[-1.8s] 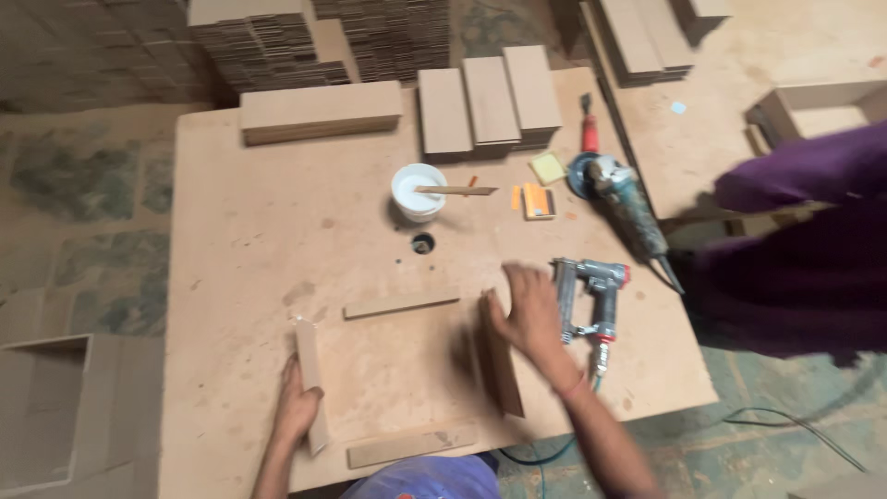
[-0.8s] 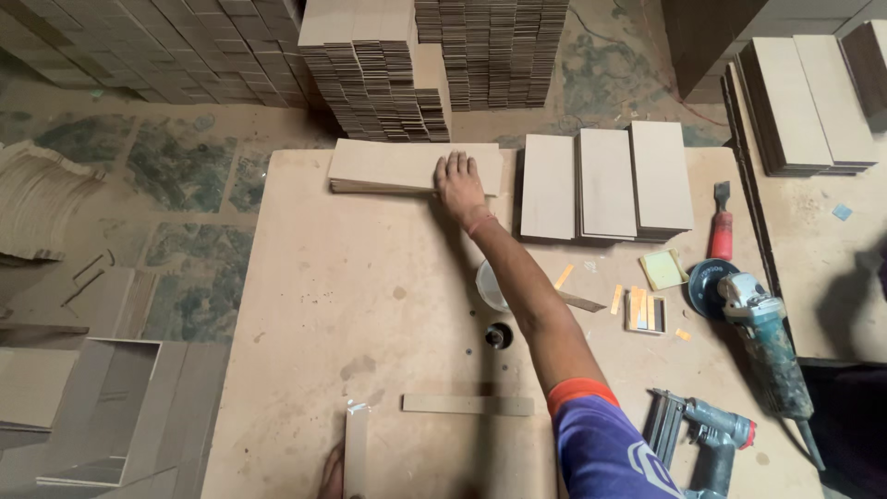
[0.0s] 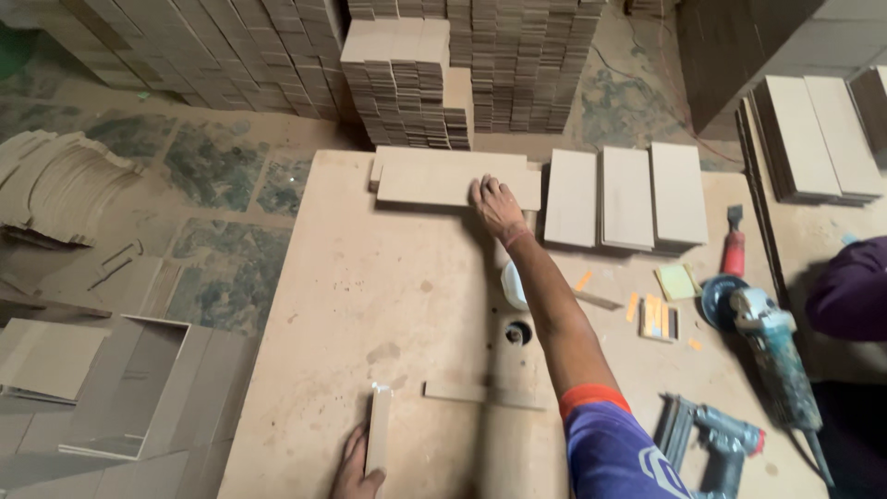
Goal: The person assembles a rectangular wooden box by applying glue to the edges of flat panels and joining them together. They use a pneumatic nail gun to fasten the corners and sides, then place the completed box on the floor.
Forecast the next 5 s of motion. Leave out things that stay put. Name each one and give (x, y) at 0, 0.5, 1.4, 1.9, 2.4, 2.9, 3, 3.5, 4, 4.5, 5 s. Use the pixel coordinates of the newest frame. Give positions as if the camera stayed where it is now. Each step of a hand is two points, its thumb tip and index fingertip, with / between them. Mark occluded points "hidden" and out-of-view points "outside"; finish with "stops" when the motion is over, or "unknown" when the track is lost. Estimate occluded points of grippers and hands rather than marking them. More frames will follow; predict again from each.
long wooden panel: (455, 182) (455, 180) (544, 444) (500, 435) (488, 426) (492, 422) (494, 422) (505, 424) (512, 420) (508, 427) (497, 426)
short wooden panel: (378, 441) (376, 442) (382, 461) (383, 476) (382, 478) (385, 481) (389, 479) (394, 483) (396, 476) stops
short wooden panel: (593, 488) (593, 488) (593, 488) (593, 488) (593, 488) (593, 488) (593, 488) (593, 488) (609, 496) outside (602, 498)
left hand: (382, 467)/(376, 419) (387, 468)/(381, 416) (398, 436)/(385, 385) (387, 464)/(383, 395) (390, 471)/(383, 395) (393, 474)/(384, 399) (394, 475)/(387, 399) (400, 462)/(395, 396) (397, 452)/(398, 396) stops
right hand: (482, 200)/(479, 178) (484, 196)/(477, 175) (592, 389)/(590, 369) (534, 411)/(515, 395) (521, 416)/(500, 400) (523, 420)/(499, 403) (524, 423)/(501, 404) (523, 430)/(501, 409) (600, 448)/(623, 406) (607, 456)/(601, 410) (601, 451)/(599, 411)

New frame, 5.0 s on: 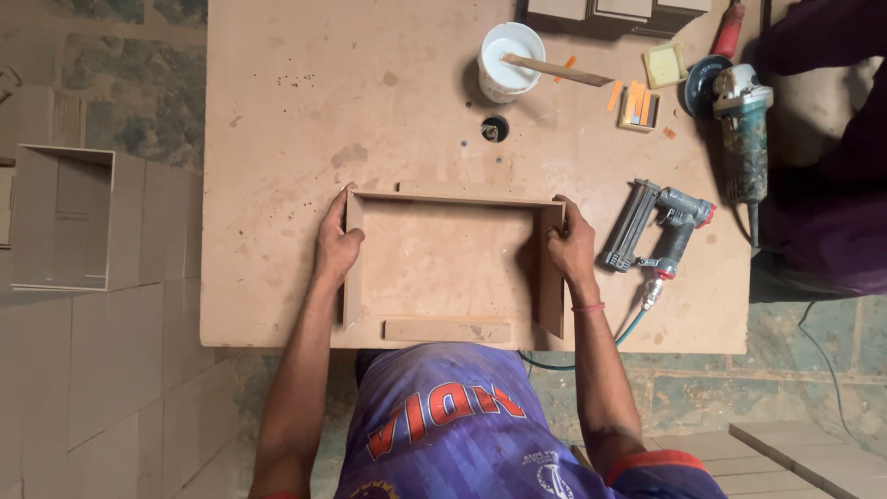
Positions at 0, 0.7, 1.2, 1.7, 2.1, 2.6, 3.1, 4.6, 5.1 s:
left hand: (356, 236)/(352, 185) (368, 232)/(352, 182) (358, 235)/(356, 186) (359, 230)/(353, 185) (358, 233)/(352, 187) (361, 233)/(348, 186) (373, 228)/(350, 181) (311, 186)/(283, 166) (295, 174)/(277, 157)
right hand: (556, 232)/(559, 196) (548, 233)/(564, 195) (562, 234)/(563, 194) (559, 231)/(561, 192) (558, 230)/(560, 192) (558, 229)/(559, 192) (560, 233)/(567, 202) (487, 72)/(510, 14) outside

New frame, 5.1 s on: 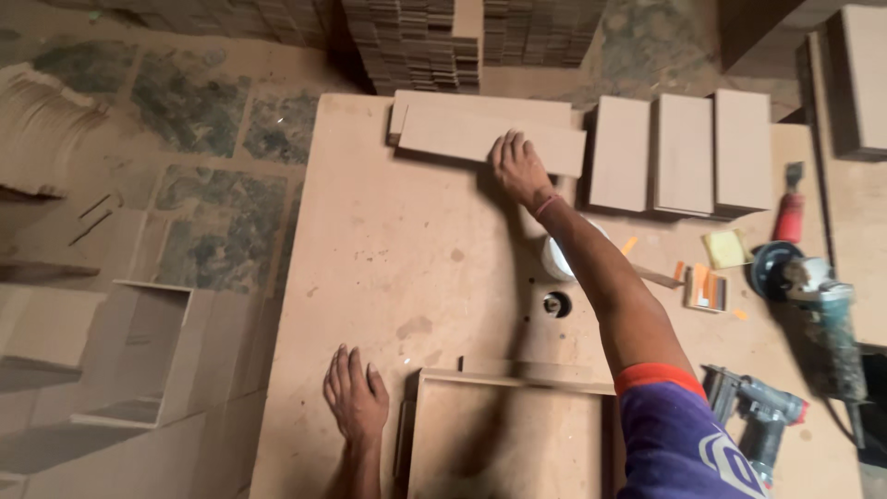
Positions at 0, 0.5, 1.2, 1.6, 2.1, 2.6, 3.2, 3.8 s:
long wooden panel: (489, 139) (549, 194) outside outside outside outside outside outside
short wooden panel: (413, 437) (413, 437) (413, 437) (435, 474) (430, 483) (440, 497) outside outside
left hand: (370, 367)/(354, 350) (380, 363)/(362, 345) (435, 492)/(444, 451) outside outside outside outside outside
right hand: (501, 161)/(504, 136) (545, 235)/(550, 215) outside outside outside outside outside outside

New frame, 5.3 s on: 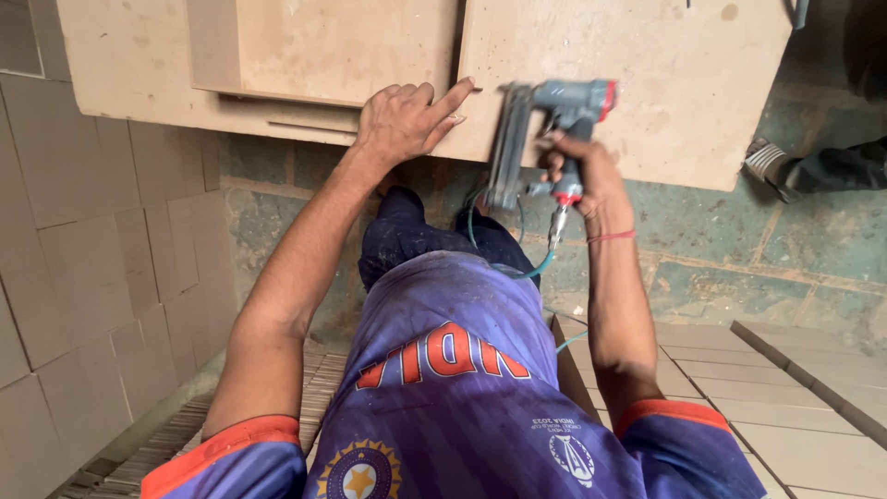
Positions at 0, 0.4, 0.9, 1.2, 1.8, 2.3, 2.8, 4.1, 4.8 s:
pneumatic nail gun: (546, 136) (529, 157) (524, 159) (526, 160) (529, 159) (529, 162) (588, 97) (635, 5) (619, 10)
left hand: (455, 123)/(470, 79) (457, 122)/(472, 79) (456, 122)/(473, 79) (454, 122)/(471, 78) (456, 119)/(472, 75) (450, 121)/(472, 75) (451, 111)/(463, 62) (496, 190)/(501, 209) (494, 203)/(494, 226)
right hand: (554, 137)/(547, 141) (526, 167)/(522, 156) (521, 173)/(518, 160) (523, 176)/(520, 162) (523, 179)/(520, 161) (525, 191)/(520, 168) (572, 115)/(568, 97) outside outside

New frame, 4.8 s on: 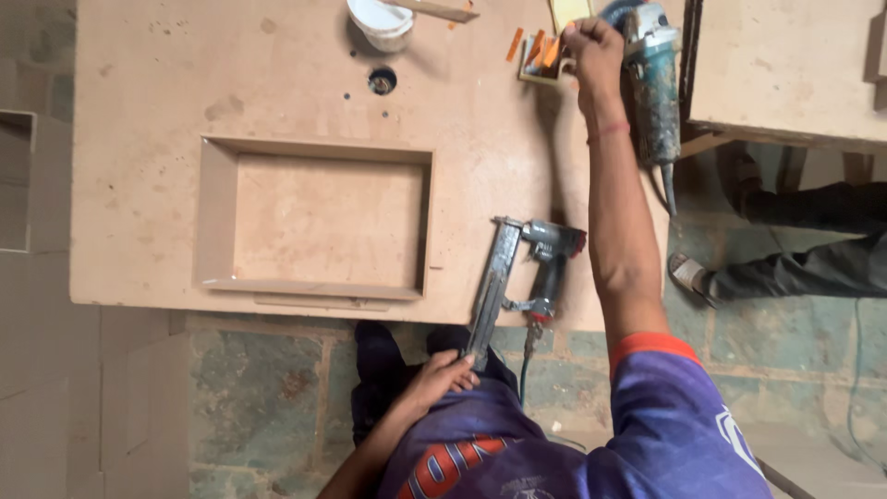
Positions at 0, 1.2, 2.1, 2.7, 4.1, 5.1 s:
pneumatic nail gun: (524, 270) (518, 278) (517, 281) (554, 280) (522, 291) (548, 280)
orange nail strip: (553, 51) (504, 250) (504, 252) hidden hidden (494, 290)
left hand: (469, 355)/(473, 370) (473, 356)/(478, 370) (478, 350)/(479, 367) (530, 384)/(511, 366) (443, 297)/(474, 297) (487, 294)/(493, 297)
right hand: (569, 30)/(568, 33) (510, 251)/(528, 228) (501, 269)/(507, 244) (625, 272)/(602, 249) (516, 323)/(529, 297) (572, 287)/(565, 276)

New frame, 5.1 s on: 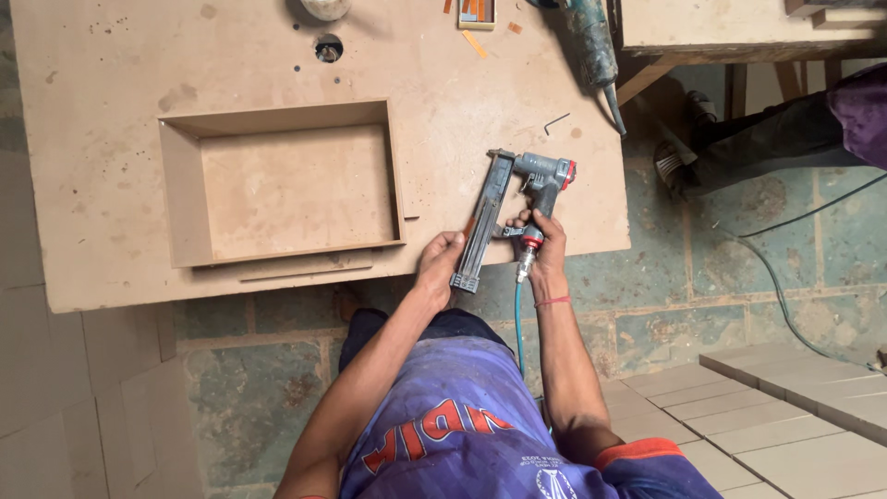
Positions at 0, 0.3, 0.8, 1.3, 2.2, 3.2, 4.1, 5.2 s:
pneumatic nail gun: (514, 211) (511, 206) (502, 205) (498, 206) (495, 209) (509, 219) (507, 209) (450, 249)
orange nail strip: (468, 230) (476, 244) (490, 187) (488, 173) (484, 171) hidden hidden hidden
left hand: (462, 235)/(468, 238) (468, 251)/(472, 254) (466, 257)/(469, 248) (467, 264)/(470, 262) (458, 264)/(460, 269) (461, 262)/(457, 249) (472, 248)/(466, 240) (382, 244)/(385, 212)
right hand: (537, 210)/(529, 203) (516, 224)/(526, 213) (496, 168)/(506, 167) (499, 176)/(512, 147) (489, 174)/(503, 153) (502, 184)/(527, 179) (523, 218)/(518, 223) (454, 252)/(446, 248)

